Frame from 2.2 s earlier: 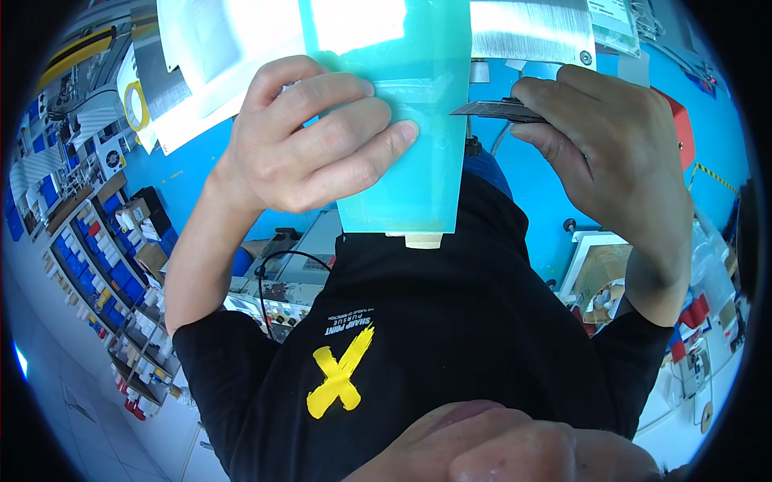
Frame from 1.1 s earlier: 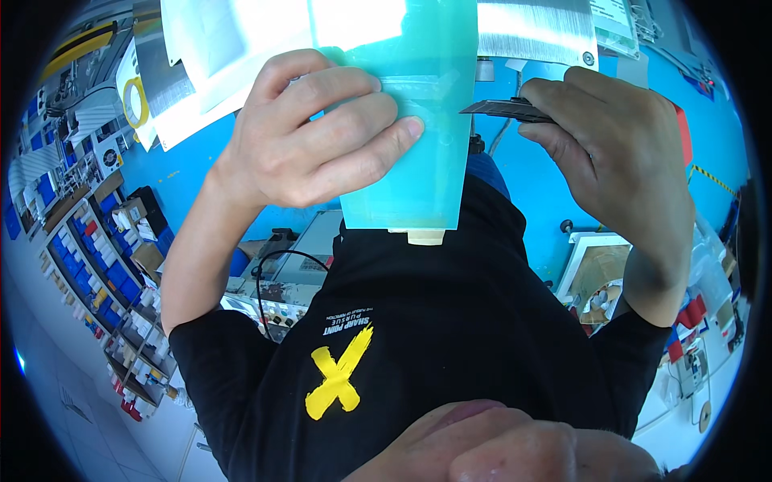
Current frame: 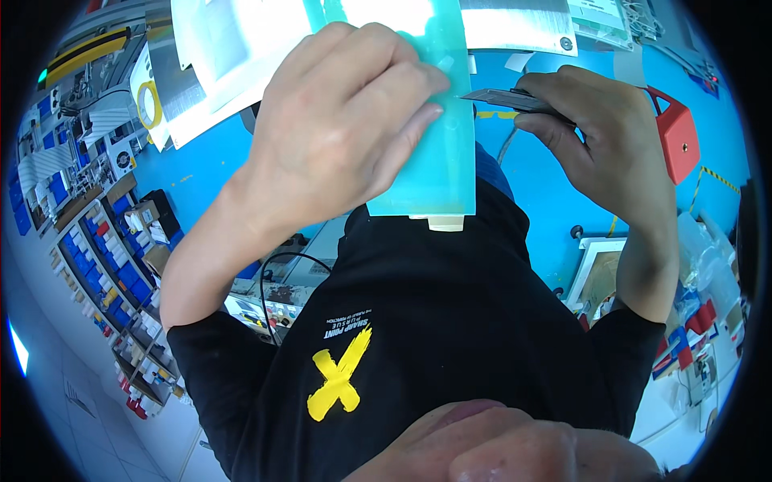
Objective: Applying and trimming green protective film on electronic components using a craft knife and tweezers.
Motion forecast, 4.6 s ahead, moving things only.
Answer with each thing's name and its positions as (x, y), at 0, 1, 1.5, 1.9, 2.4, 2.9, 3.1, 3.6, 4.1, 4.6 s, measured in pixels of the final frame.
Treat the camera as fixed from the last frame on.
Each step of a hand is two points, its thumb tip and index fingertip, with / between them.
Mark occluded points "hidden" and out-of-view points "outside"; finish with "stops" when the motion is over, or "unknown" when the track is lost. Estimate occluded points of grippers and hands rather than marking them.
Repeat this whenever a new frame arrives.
green translucent plastic board: (410, 90) (414, 97) (419, 91) (416, 95) (413, 98) (405, 117) (406, 115) (407, 121) (406, 119) (412, 115)
black craft knife: (526, 102) (534, 117) (543, 107) (551, 117) (529, 132) (523, 131) (529, 134) (527, 152) (485, 147) (483, 136)
left hand: (412, 106)/(430, 85) (417, 90)/(434, 91) (438, 92)/(456, 91) (425, 90)/(448, 92) (456, 92)/(460, 69) (461, 103)/(465, 90) (446, 94)/(443, 91) (447, 93)/(438, 93) (449, 94)/(435, 94) (446, 92)/(429, 96)
right hand: (527, 120)/(526, 88) (534, 140)/(536, 97) (538, 129)/(544, 89) (541, 135)/(552, 103) (492, 152)/(489, 126) (461, 163)/(474, 122) (464, 159)/(480, 120) (504, 177)/(517, 124) (503, 173)/(502, 116) (506, 171)/(504, 118)

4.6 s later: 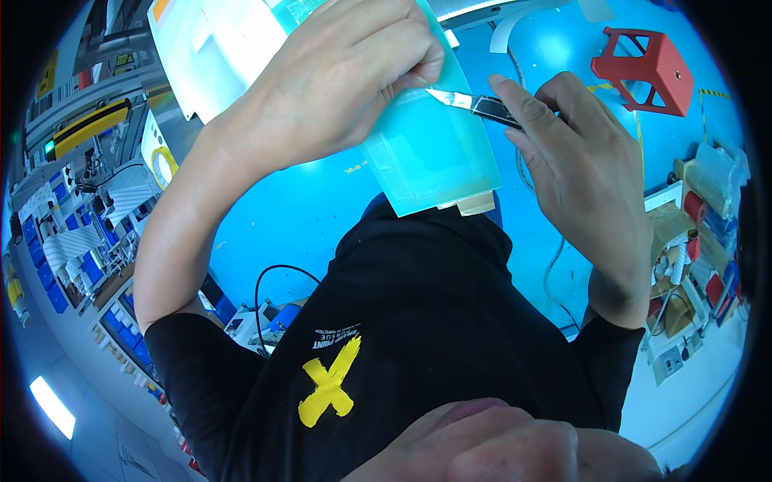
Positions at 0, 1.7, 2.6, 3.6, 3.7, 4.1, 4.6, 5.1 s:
green translucent plastic board: (413, 101) (409, 76) outside outside outside outside outside (352, 80)
black craft knife: (489, 108) (652, 68) (630, 61) (633, 68) (633, 69) stops
left hand: (437, 71)/(422, 76) (358, 125)/(442, 76) unknown
right hand: (522, 139)/(500, 82) (599, 56)/(612, 42) (585, 55)/(598, 46) (589, 63)/(603, 54) (590, 64)/(605, 56) unknown

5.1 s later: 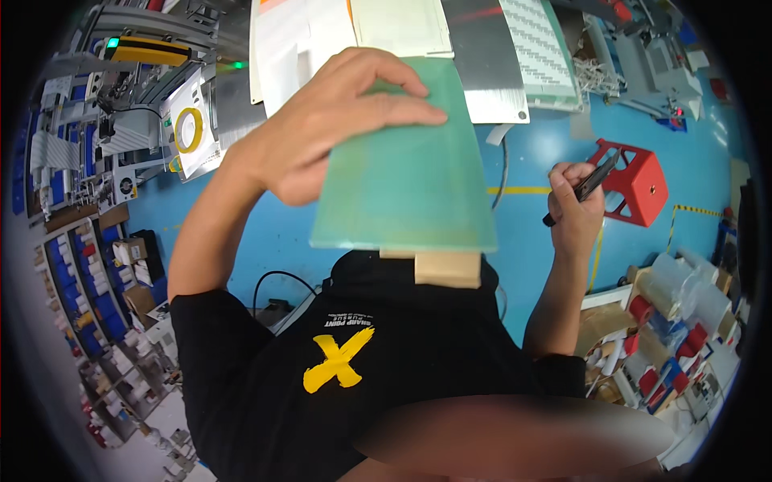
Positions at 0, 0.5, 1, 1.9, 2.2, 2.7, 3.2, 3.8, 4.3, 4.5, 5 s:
green translucent plastic board: (408, 147) (411, 160) (416, 154) (414, 161) (422, 149) (432, 148) (478, 133) (484, 22) (491, 62) (479, 29) outside
black craft knife: (586, 186) (580, 191) (583, 195) (581, 98) (597, 107) (639, 128) (599, 126) (546, 43) (566, 40) (552, 39) outside
white translucent film sheet: (302, 48) (302, 48) (302, 48) (302, 48) (302, 48) (302, 48) (302, 48) (309, 62) (315, 58) (321, 53) (284, 54)
left hand: (374, 167)/(430, 115) (369, 196)/(420, 153) (366, 184)/(428, 164) (359, 182)/(422, 160) (375, 188)/(426, 165) (395, 201)/(423, 182) (390, 144)/(392, 114) (294, 36)/(260, 23) (312, 27)/(297, 2) (312, 21)/outside outside
right hand: (555, 176)/(568, 173) (550, 181)/(562, 178) (556, 187)/(568, 187) (570, 103)/(578, 101) (576, 105)/(588, 104) (614, 110)/(622, 109) (546, 103)/(561, 74) (487, 49)/(494, 28) (489, 61)/(490, 40) (485, 35)/(492, 24) outside

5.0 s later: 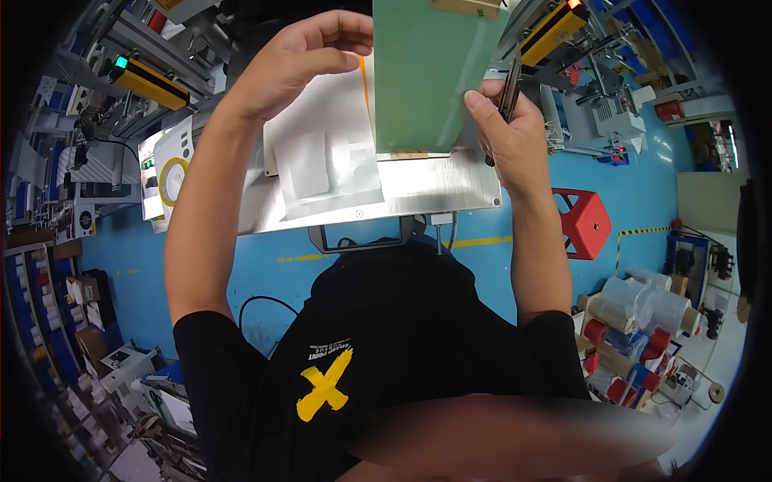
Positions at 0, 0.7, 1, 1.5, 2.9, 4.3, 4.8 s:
green translucent plastic board: (429, 75) (423, 84) (427, 76) (415, 76) (435, 64) (470, 73) (472, 59)
black craft knife: (508, 102) (502, 109) (504, 89) (480, 69) (498, 75) (527, 95) (526, 96)
white translucent film sheet: (323, 139) (323, 139) (323, 139) (326, 135) (329, 134) (334, 149) (338, 159)
left hand: (355, 59)/(377, 35) (404, 66)/(452, 38) (325, 23)/(343, 2) (306, 106)/(292, 64) (320, 49)/(319, 45) (302, 177)/(282, 185) (283, 173)/(260, 164)
right hand: (466, 94)/(471, 94) (459, 105)/(468, 103) (462, 88)/(466, 86) (447, 73)/(448, 70) (462, 78)/(463, 71) (500, 91)/(499, 80) (495, 93)/(493, 80)

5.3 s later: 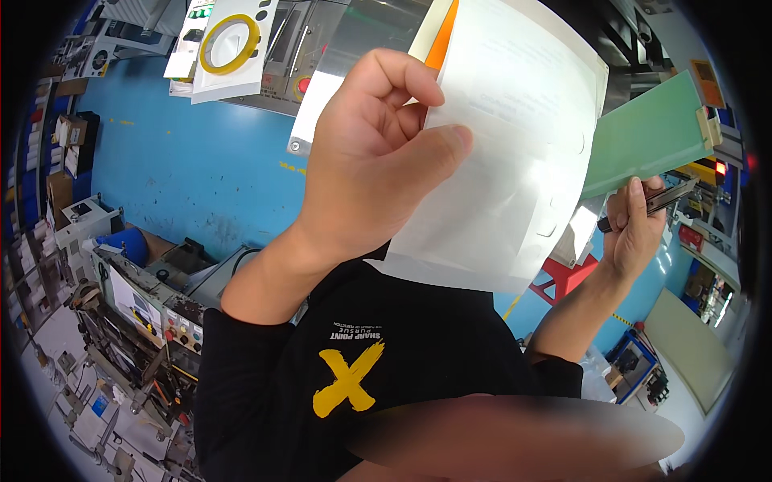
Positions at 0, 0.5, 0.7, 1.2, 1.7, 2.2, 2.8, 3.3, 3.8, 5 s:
green translucent plastic board: (642, 135) (637, 144) (636, 149) (663, 144) (686, 146) (675, 142) (646, 149) (614, 133) (610, 132) (492, 253)
black craft knife: (654, 204) (654, 208) (655, 210) (652, 210) (660, 200) (652, 208) (646, 215) (643, 202) (641, 202) (581, 318)
white translucent film sheet: (497, 147) (495, 137) (495, 133) (543, 132) (594, 142) (566, 118) (540, 110) (440, 93) (429, 86) (429, 86)
left hand: (459, 137)/(434, 90) (453, 142)/(430, 99) (456, 136)/(430, 94) (483, 136)/(430, 66) (531, 138)/outside (497, 119)/outside (460, 93)/(403, 16) (405, 65)/(387, 29) (570, 134)/(572, 90) (439, 266)/(464, 273)
right hand: (636, 179)/(640, 167) (638, 182)/(640, 172) (637, 184)/(640, 178) (633, 184)/(638, 183) (626, 180)/(633, 175) (628, 187)/(633, 182) (625, 186)/(632, 186) (622, 176)/(621, 171) (620, 179)/(619, 169) (554, 301)/(564, 289)

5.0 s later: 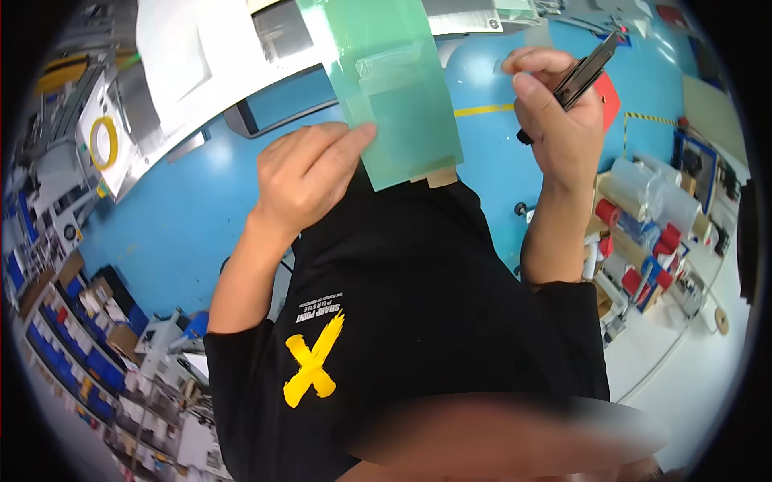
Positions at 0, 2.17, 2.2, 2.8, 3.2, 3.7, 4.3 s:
green translucent plastic board: (388, 87) (357, 80) (357, 80) (400, 11) hidden hidden hidden
black craft knife: (574, 84) (557, 95) (557, 85) (598, 41) hidden hidden hidden
white translucent film sheet: (193, 54) (193, 54) (193, 54) (228, 9) outside outside (204, 4)
left hand: (347, 145)/(367, 129) (264, 88)/(273, 72) (225, 76)/(229, 64) outside unknown
right hand: (518, 85)/(517, 63) (483, 95)/(490, 84) (488, 93)/(493, 80) (512, 29)/(510, 12) unknown

